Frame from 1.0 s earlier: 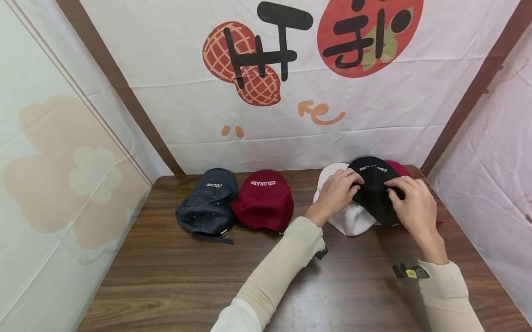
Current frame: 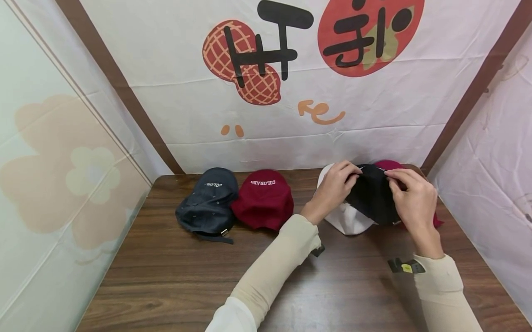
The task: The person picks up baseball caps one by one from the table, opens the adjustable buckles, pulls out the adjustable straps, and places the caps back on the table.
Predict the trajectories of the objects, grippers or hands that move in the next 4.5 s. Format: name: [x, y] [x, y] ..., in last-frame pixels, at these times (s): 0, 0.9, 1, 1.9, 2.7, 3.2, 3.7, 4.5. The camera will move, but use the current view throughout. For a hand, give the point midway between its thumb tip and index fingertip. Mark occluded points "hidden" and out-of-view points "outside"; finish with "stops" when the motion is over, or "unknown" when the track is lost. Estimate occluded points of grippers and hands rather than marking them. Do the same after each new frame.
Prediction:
black baseball cap: [373, 193] [367, 196] [365, 196] [358, 200] [344, 202] [332, 196] [320, 192] [319, 217]
left hand: [349, 175] [342, 166] [341, 165] [330, 166] [317, 165] [302, 164] [289, 163] [291, 180]
right hand: [378, 173] [372, 168] [372, 167] [362, 169] [350, 173] [348, 184] [336, 208] [336, 197]

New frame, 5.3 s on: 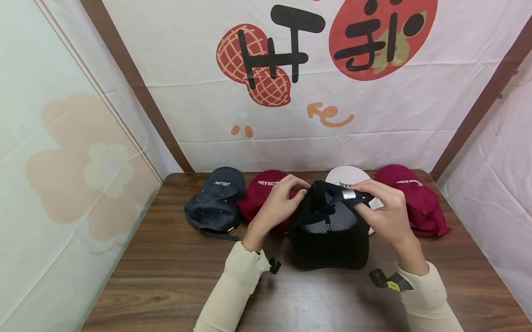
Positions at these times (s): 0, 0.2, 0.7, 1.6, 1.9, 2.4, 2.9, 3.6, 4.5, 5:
black baseball cap: [328, 226] [330, 227] [334, 227] [324, 224] [326, 227] [326, 231] [330, 235] [330, 239] [327, 244] [328, 244]
left hand: [297, 190] [303, 192] [317, 215] [293, 196] [292, 197] [310, 196] [330, 197] [329, 198] [322, 197] [321, 195]
right hand: [339, 194] [339, 193] [340, 190] [338, 192] [338, 193] [336, 196] [337, 198] [331, 195] [329, 199] [327, 199]

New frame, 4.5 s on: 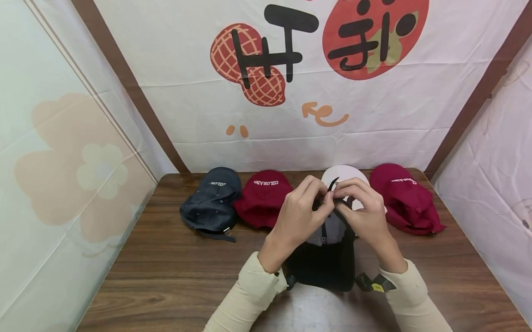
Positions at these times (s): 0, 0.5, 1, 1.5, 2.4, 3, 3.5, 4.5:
left hand: [316, 196] [315, 194] [315, 193] [313, 193] [301, 188] [305, 188] [306, 190] [309, 199]

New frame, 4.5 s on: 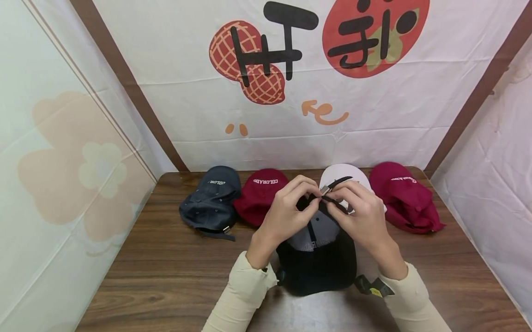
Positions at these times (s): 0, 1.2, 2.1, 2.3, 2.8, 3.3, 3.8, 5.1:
left hand: [309, 198] [300, 194] [306, 195] [304, 194] [305, 195] [302, 195] [302, 196] [290, 189]

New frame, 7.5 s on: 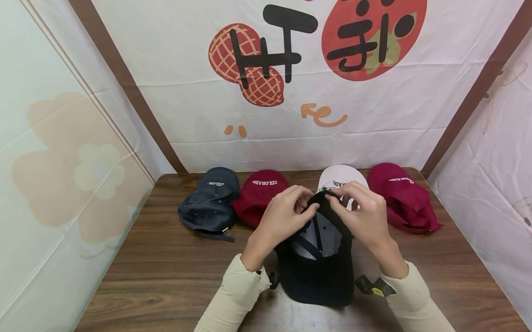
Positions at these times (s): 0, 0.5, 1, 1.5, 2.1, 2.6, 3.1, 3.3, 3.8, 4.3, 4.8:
black baseball cap: [317, 250] [312, 251] [303, 244] [295, 237] [290, 236] [285, 234] [291, 224] [296, 220] [303, 208] [297, 192] [283, 178]
left hand: [303, 202] [293, 193] [283, 188] [272, 183] [265, 182] [263, 182] [259, 179] [258, 176] [255, 170] [248, 169] [238, 165]
right hand: [319, 196] [314, 199] [311, 206] [308, 217] [311, 230] [309, 232] [316, 224] [322, 218] [329, 205] [327, 195] [315, 183]

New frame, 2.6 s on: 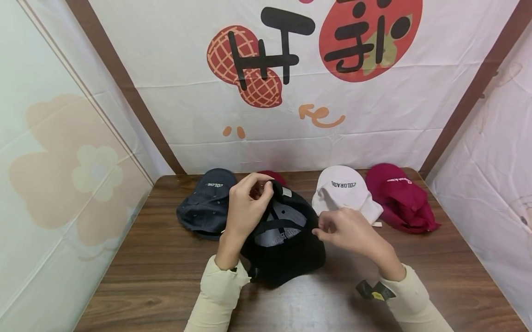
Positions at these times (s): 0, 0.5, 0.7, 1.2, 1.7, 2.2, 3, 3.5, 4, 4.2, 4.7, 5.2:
black baseball cap: [283, 234] [289, 224] [294, 220] [301, 208] [295, 193] [281, 178] [267, 175] [257, 166] [244, 162] [240, 162] [228, 165] [231, 181]
left hand: [261, 182] [257, 180] [257, 177] [253, 171] [247, 169] [236, 166] [219, 169] [211, 168] [204, 169] [202, 170] [198, 173] [207, 191]
right hand: [308, 232] [315, 224] [320, 218] [327, 206] [325, 195] [313, 183] [296, 176] [287, 170] [271, 165] [265, 164] [256, 166] [252, 179]

